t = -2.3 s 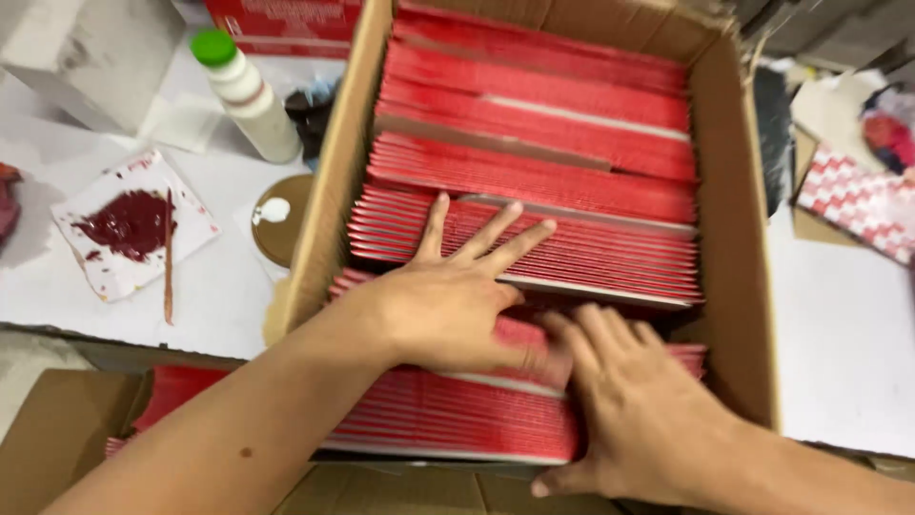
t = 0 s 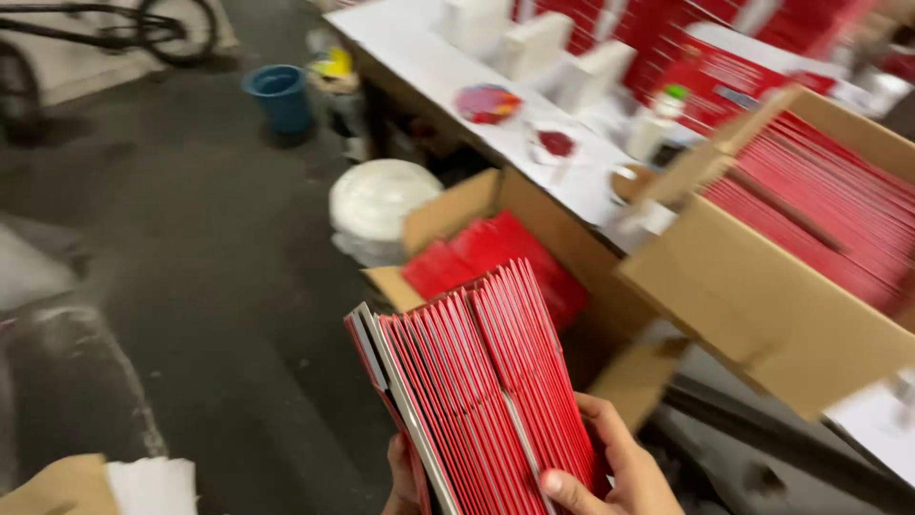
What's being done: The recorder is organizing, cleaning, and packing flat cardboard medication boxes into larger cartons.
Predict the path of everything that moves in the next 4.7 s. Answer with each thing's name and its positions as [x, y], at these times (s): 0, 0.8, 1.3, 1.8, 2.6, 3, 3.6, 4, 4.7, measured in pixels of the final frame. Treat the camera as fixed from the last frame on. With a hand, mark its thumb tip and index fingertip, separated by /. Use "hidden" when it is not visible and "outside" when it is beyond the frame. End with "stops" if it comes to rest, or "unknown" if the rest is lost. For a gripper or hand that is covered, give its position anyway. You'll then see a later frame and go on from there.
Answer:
stack of flat red medication boxes: [472, 401] [114, 256] [99, 167] [198, 126] [282, 92] [363, 82] [383, 75] [370, 57] outside
second stack of flat red medication boxes: hidden hidden hidden [136, 25] [411, 63] [429, 73] hidden hidden hidden
right hand: [548, 472]/[561, 397] [144, 232]/[191, 186] [139, 132]/[158, 125] [216, 58]/[228, 49] [436, 52]/[456, 55] [448, 74]/[475, 73] [363, 50]/[377, 50] [373, 29]/[390, 19] outside

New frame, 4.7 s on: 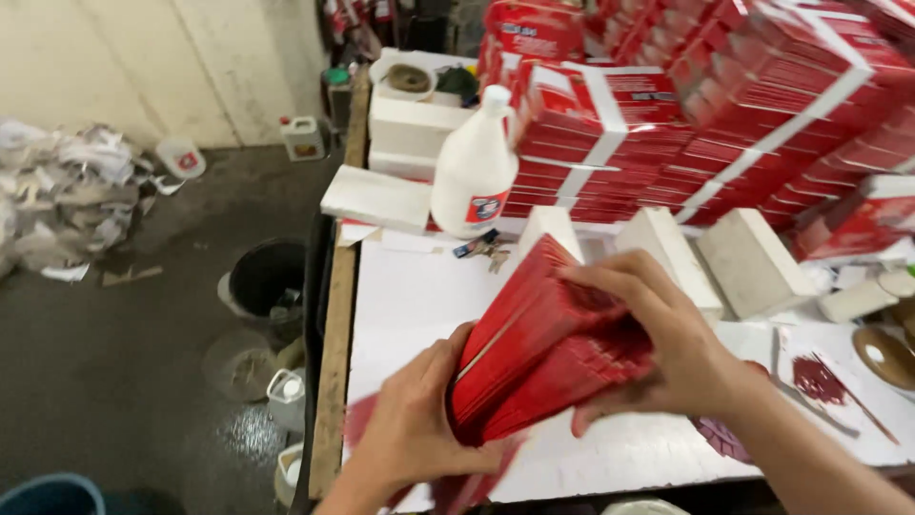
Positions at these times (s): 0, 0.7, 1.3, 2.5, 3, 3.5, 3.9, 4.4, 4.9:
stack of flat red medication boxes: [543, 351] [525, 378] [496, 354] [471, 365] [474, 378] [520, 387] [542, 383] [492, 354] [536, 337]
second stack of flat red medication boxes: hidden hidden [535, 422] [646, 237] [669, 249] stops
left hand: [503, 439]/[466, 320] [570, 400]/[546, 323] [545, 372]/[521, 312] [500, 378]/[476, 319] [507, 385]/[483, 338] [469, 433]/[437, 388] [481, 409]/[455, 359] [482, 405]/[456, 335] [488, 381]/[453, 358]
right hand: [579, 436]/[561, 285] [639, 449]/[621, 358] [637, 447]/[602, 375] [632, 260]/[693, 234] [550, 401]/[589, 343] [556, 426]/[567, 370] [571, 395]/[575, 348] [695, 412]/[705, 383] [636, 371]/[663, 348]

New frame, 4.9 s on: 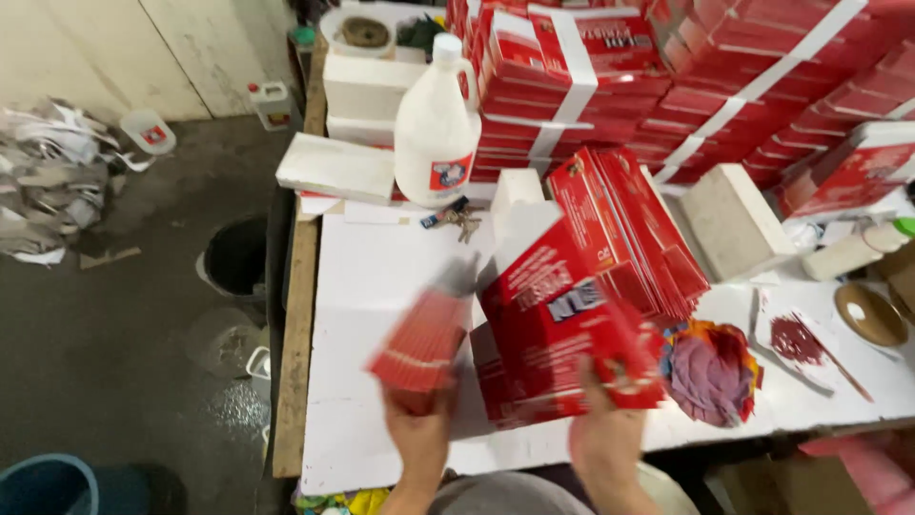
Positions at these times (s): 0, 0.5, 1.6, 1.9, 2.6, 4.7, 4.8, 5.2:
stack of flat red medication boxes: [493, 336] [408, 347] [437, 389] [450, 391] [420, 397] [669, 444] [619, 506] outside
left hand: [446, 383]/[410, 360] [422, 427]/[404, 408] [418, 449]/[411, 407] [456, 442]/[416, 393] [468, 430]/[455, 318] unknown
right hand: [594, 370]/[623, 345] [511, 353]/[484, 344] [572, 337]/[517, 323] [591, 361]/[526, 341] [499, 444]/[517, 326] [676, 440]/[663, 420] [728, 489]/[716, 466] outside/[796, 507]

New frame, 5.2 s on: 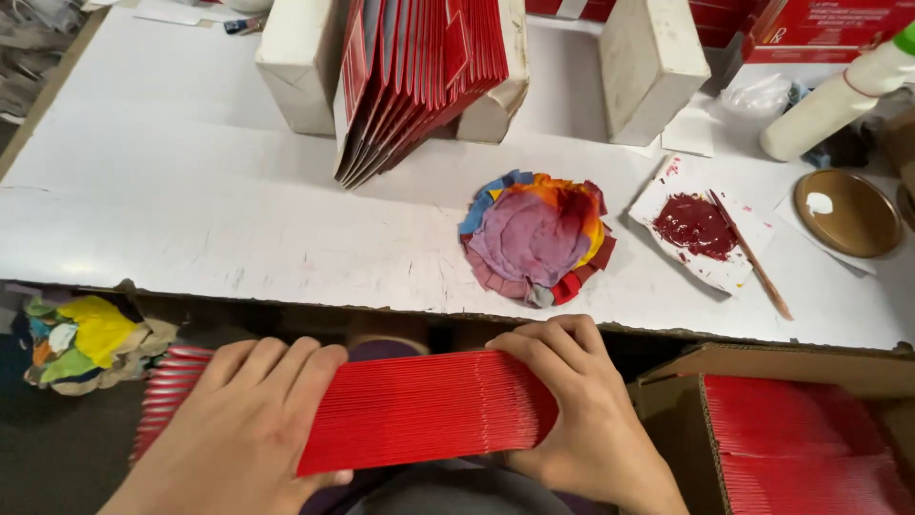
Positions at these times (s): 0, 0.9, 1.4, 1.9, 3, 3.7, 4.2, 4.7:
stack of flat red medication boxes: [365, 411] [324, 338] [295, 335] [307, 342] [318, 339] [315, 340] [306, 328] [280, 322]
multicolored cloth rag: [535, 239] [557, 241] [440, 322] [480, 322] [440, 291] [469, 302] [430, 335] [375, 321]
left hand: [338, 468]/[323, 350] [371, 380]/[363, 302] [354, 369]/[348, 311] [363, 376]/[352, 304] [364, 379]/[356, 314] [360, 375]/[357, 304] [274, 379]/[253, 270] [258, 370]/[239, 254]
right hand: [499, 438]/[493, 344] [592, 234]/[595, 219] [409, 379]/[402, 367] [451, 368]/[445, 361] [390, 314]/[389, 302] [426, 334]/[428, 332] [377, 384]/[380, 370] [331, 363]/[336, 359]

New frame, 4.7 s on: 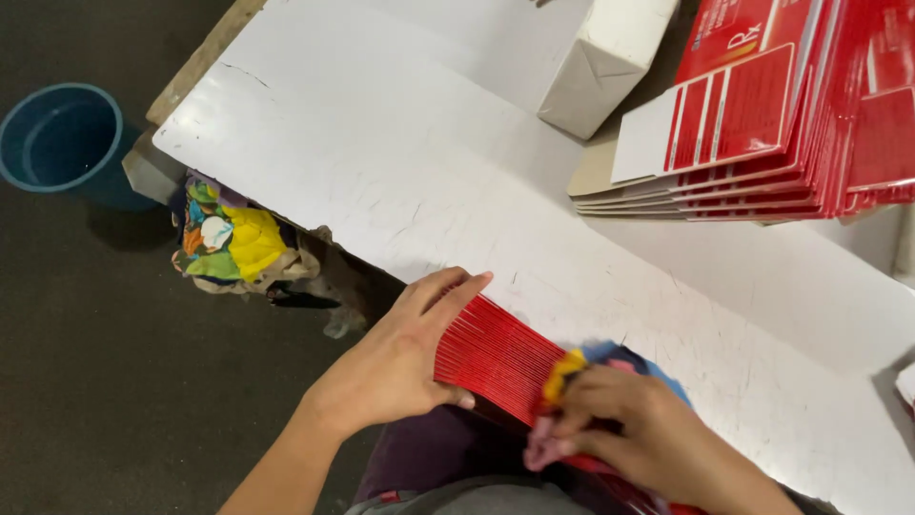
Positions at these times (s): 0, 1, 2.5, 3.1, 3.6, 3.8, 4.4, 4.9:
stack of flat red medication boxes: [515, 369] [536, 403] [515, 387] [503, 385] [561, 404] [534, 391] [535, 419] [484, 455]
multicolored cloth rag: [603, 401] [550, 331] [553, 359] [538, 357] [548, 392] [650, 456] [717, 511] [682, 509]
left hand: [472, 410]/[489, 268] [478, 414]/[475, 242] [475, 412]/[469, 240] [479, 409]/[462, 237] [459, 403]/[465, 252] [462, 408]/[470, 259] [609, 509]/[615, 386] outside/[573, 420]
right hand: [558, 440]/[565, 438] [489, 338]/[489, 320] [489, 333]/[476, 320] [502, 337]/[493, 317] [498, 432]/[503, 368] [592, 491]/[590, 422] outside/[735, 488] outside/[709, 464]

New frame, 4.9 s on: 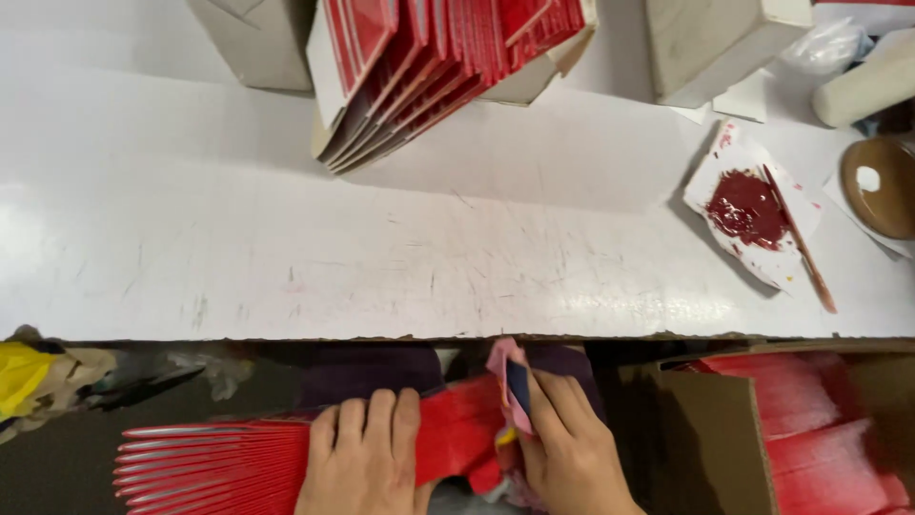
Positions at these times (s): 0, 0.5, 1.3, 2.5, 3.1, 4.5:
stack of flat red medication boxes: [322, 458] [320, 452] [309, 442] [313, 412] [293, 418] [291, 405]
multicolored cloth rag: [509, 415] [531, 438] [495, 410] [557, 421] [506, 398] [510, 430]
left hand: [429, 480]/[404, 380] [429, 480]/[405, 378] [415, 464]/[372, 367] [412, 430]/[389, 309] [405, 427]/[379, 307] [421, 418]/[370, 303]
right hand: [519, 416]/[518, 365] [558, 459]/[535, 407] [511, 415]/[502, 382] [559, 395]/[556, 391] [506, 407]/[509, 391] [513, 418]/[528, 418]

